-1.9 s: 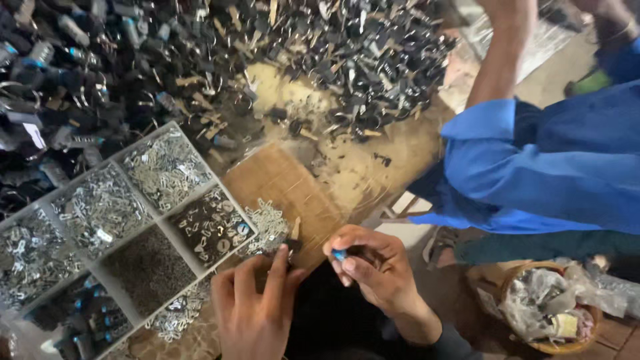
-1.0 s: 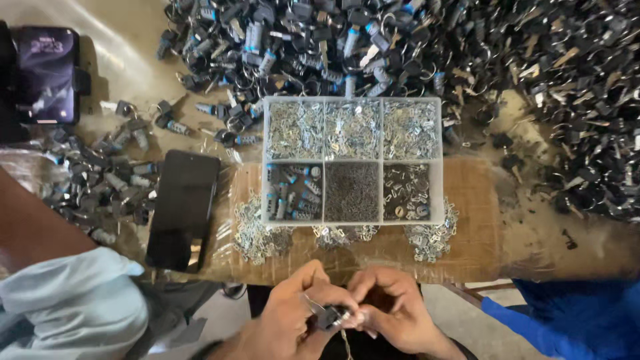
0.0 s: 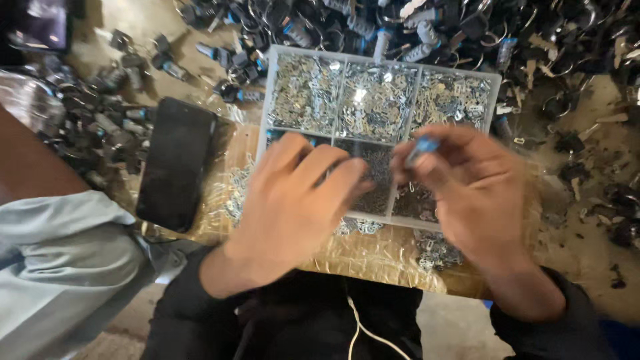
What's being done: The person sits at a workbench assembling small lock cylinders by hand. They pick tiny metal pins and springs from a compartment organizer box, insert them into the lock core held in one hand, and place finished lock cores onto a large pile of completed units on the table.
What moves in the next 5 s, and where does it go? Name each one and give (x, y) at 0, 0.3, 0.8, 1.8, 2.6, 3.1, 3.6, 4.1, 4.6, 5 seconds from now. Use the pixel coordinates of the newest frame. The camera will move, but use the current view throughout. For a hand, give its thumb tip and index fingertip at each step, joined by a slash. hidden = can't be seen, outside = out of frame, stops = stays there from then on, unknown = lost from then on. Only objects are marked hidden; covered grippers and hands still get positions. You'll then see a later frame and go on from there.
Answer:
grey lock core with blue cap: (421, 150) (402, 166) (398, 180) (391, 191) (391, 196) (393, 195) (404, 177) (401, 181) (403, 177) (400, 190)
left hand: (365, 192)/(362, 177) (363, 182)/(367, 170) (372, 191)/(378, 176) (377, 198)/(373, 190) (372, 189)/(359, 180) (380, 199)/(371, 184) (367, 180)/(377, 165) (368, 188)/(372, 177) (370, 182)/(377, 167) (380, 190)/(372, 176)
right hand: (416, 168)/(412, 142) (408, 177)/(418, 143) (395, 196)/(405, 171) (390, 202)/(398, 183) (389, 203)/(402, 183) (388, 201)/(400, 184) (420, 174)/(414, 159) (400, 191)/(411, 165) (398, 191)/(410, 160) (396, 200)/(409, 177)

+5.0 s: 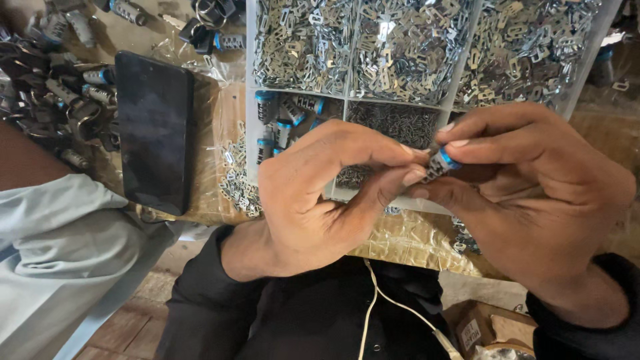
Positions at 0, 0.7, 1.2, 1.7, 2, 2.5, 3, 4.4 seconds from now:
grey lock core with blue cap: (440, 164) (437, 169) (445, 146) (438, 171) (434, 169) (432, 168) (420, 186) (461, 324)
left hand: (414, 168)/(404, 152) (417, 174)/(396, 157) (400, 153)/(413, 135) (415, 173)/(396, 160) (410, 169)/(391, 163) (406, 174)/(384, 165) (403, 198)/(380, 177) unknown
right hand: (434, 177)/(455, 146) (422, 186)/(442, 152) (434, 167)/(457, 129) (431, 181)/(453, 153) (432, 176)/(452, 149) (431, 174)/(449, 150) (418, 201)/(432, 174) (463, 335)/(479, 332)

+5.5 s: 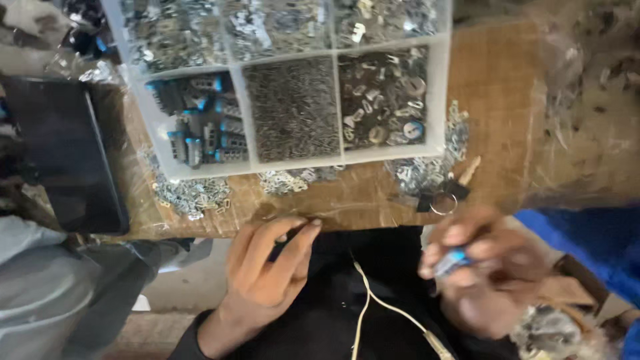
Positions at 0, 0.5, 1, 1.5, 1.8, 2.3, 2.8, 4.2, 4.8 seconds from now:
grey lock core with blue cap: (451, 262) (394, 279) (376, 253) (361, 242) (319, 265) (328, 261) (370, 264) (349, 289) (408, 270)
left hand: (301, 250)/(315, 232) (342, 220)/(341, 182) (319, 253)/(325, 240) (317, 260)/(318, 254) (286, 276)/(282, 257) (266, 250)/(256, 219) (249, 222)/(249, 219) (336, 283)/(341, 263) (372, 230)/(378, 188)
right hand: (455, 268)/(472, 245) (401, 287)/(404, 270) (370, 277)/(381, 238) (358, 263)/(360, 233) (330, 280)/(319, 257) (329, 275)/(325, 244) (367, 277)/(371, 246) (356, 296)/(355, 273) (403, 290)/(418, 263)

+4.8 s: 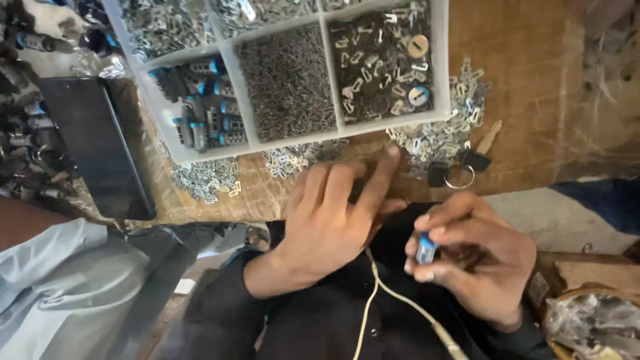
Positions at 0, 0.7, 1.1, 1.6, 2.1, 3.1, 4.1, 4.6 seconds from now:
grey lock core with blue cap: (426, 249) (432, 257) (388, 252) (360, 255) (436, 258) (383, 250) (381, 237) (384, 242)
left hand: (386, 208)/(386, 162) (385, 217)/(389, 180) (322, 237)/(328, 228) (345, 276)/(348, 260) (378, 218)/(377, 193) (349, 234)/(338, 196) (352, 258)/(352, 250) (338, 215)/(330, 188)
right hand: (422, 270)/(437, 242) (423, 278)/(443, 247) (388, 269)/(392, 238) (366, 274)/(362, 245) (430, 274)/(439, 241) (378, 267)/(381, 231) (379, 257)/(381, 222) (385, 258)/(386, 223)

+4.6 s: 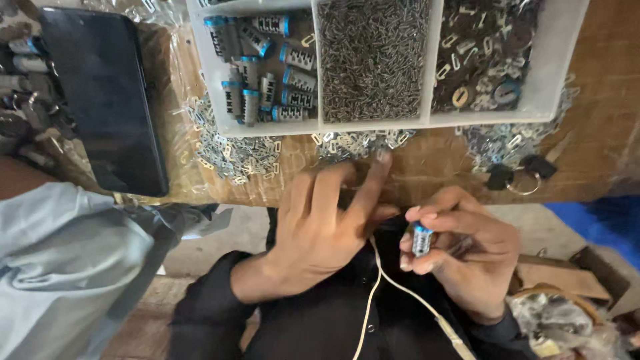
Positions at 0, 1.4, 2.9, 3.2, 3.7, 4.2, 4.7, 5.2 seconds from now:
grey lock core with blue cap: (421, 240) (440, 236) hidden hidden hidden hidden hidden hidden
black-headed keys on a ring: (522, 175) (327, 222) hidden hidden hidden hidden hidden hidden
grey lock core with blue cap: hidden hidden hidden (305, 42) (455, 29) (444, 61) (442, 87) (440, 92)
left hand: (374, 209)/(375, 180) (406, 245)/(401, 223) (291, 74)/(291, 42) (287, 44)/(297, 14) (360, 75)/(364, 50) (412, 80)/(408, 38) (414, 89)/(388, 67) (406, 95)/(385, 78)
right hand: (420, 256)/(426, 222) (454, 244)/(451, 221) (432, 46)/(431, 15) (434, 68)/(419, 25) (477, 18)/outside (436, 88)/(455, 28) (426, 121)/(441, 54) (425, 116)/(441, 61)

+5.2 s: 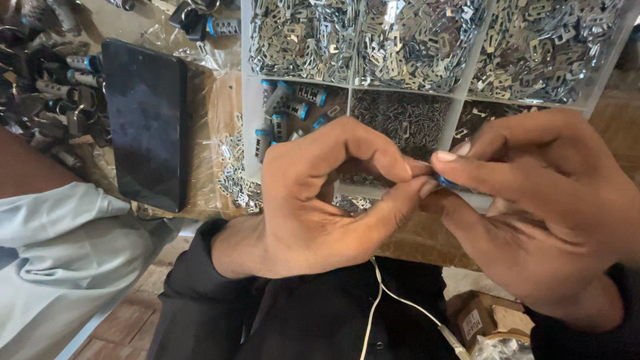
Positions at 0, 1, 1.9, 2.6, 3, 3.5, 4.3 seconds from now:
grey lock core with blue cap: (443, 183) (450, 180) (459, 146) (462, 147) (455, 152) (458, 153) (448, 165)
left hand: (414, 185)/(399, 169) (414, 181)/(410, 156) (412, 157)/(409, 143) (420, 158)/(420, 140) (421, 150)/(422, 130) (413, 171)/(421, 159) (436, 172)/(427, 157)
right hand: (427, 197)/(448, 162) (433, 201)/(459, 155) (460, 173)/(481, 130) (456, 168)/(480, 131) (451, 176)/(478, 135) (454, 173)/(479, 138) (445, 179)/(467, 152)

